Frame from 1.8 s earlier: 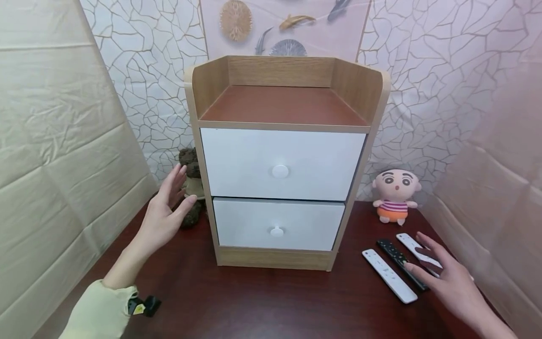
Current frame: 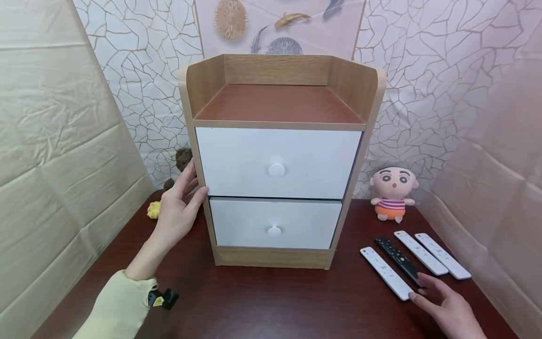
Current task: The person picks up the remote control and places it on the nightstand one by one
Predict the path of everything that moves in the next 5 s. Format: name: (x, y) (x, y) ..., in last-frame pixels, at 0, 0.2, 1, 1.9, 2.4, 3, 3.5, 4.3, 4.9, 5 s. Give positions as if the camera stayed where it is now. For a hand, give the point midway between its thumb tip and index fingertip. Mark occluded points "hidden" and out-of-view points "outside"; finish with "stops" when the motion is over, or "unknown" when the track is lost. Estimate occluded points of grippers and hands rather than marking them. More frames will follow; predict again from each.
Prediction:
right hand: (415, 280) (415, 283) (413, 286) (407, 289) (404, 287) (405, 287) (410, 287) (415, 288) stops

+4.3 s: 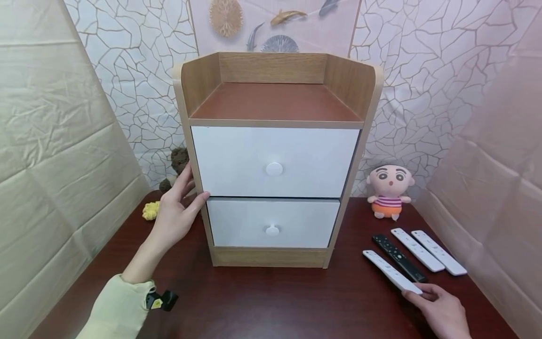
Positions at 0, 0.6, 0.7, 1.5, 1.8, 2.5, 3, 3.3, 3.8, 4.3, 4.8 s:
white remote control: (392, 273) (392, 274) (392, 274) (394, 273) (396, 270) (410, 249) (426, 235) (429, 230) (423, 218) (411, 201) (379, 187)
right hand: (412, 285) (414, 285) (415, 285) (417, 282) (418, 279) (433, 265) (451, 256) (459, 254) (459, 243) (446, 226) (416, 211)

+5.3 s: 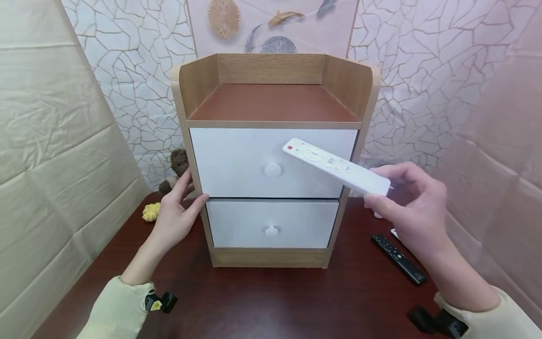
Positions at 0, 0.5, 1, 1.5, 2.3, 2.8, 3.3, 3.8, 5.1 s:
white remote control: (336, 168) (316, 142) (288, 115) (269, 103) (259, 92) (256, 96) (257, 98) (254, 98) (251, 100)
right hand: (373, 182) (352, 157) (324, 128) (300, 110) (280, 97) (273, 103) (270, 106) (268, 106) (261, 104)

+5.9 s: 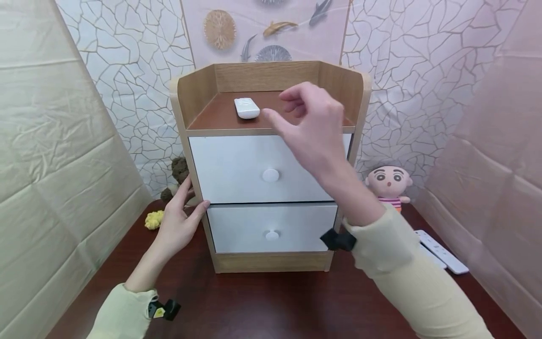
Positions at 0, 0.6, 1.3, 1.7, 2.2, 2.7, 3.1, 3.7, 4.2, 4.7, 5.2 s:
right hand: (280, 106) (426, 144) (459, 224) (436, 241) (424, 246) (417, 248) (416, 249) (413, 249) (415, 248) (419, 252) (415, 263)

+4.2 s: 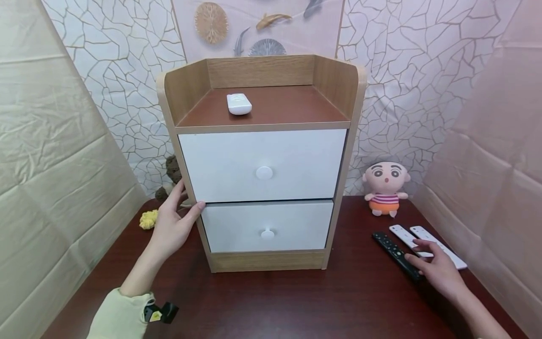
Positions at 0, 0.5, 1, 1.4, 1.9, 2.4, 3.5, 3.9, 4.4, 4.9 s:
right hand: (413, 245) (417, 249) (413, 260) (412, 264) (411, 267) (416, 264) (416, 261) (416, 260) (420, 257) (420, 258)

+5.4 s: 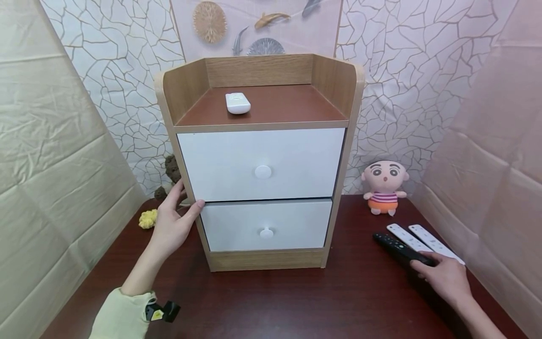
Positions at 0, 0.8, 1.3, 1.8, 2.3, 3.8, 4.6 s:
black remote control: (405, 251) (405, 248) (408, 240) (411, 228) (412, 219) (414, 211) (420, 195)
right hand: (419, 256) (419, 252) (424, 247) (425, 237) (429, 230) (430, 222) (440, 211)

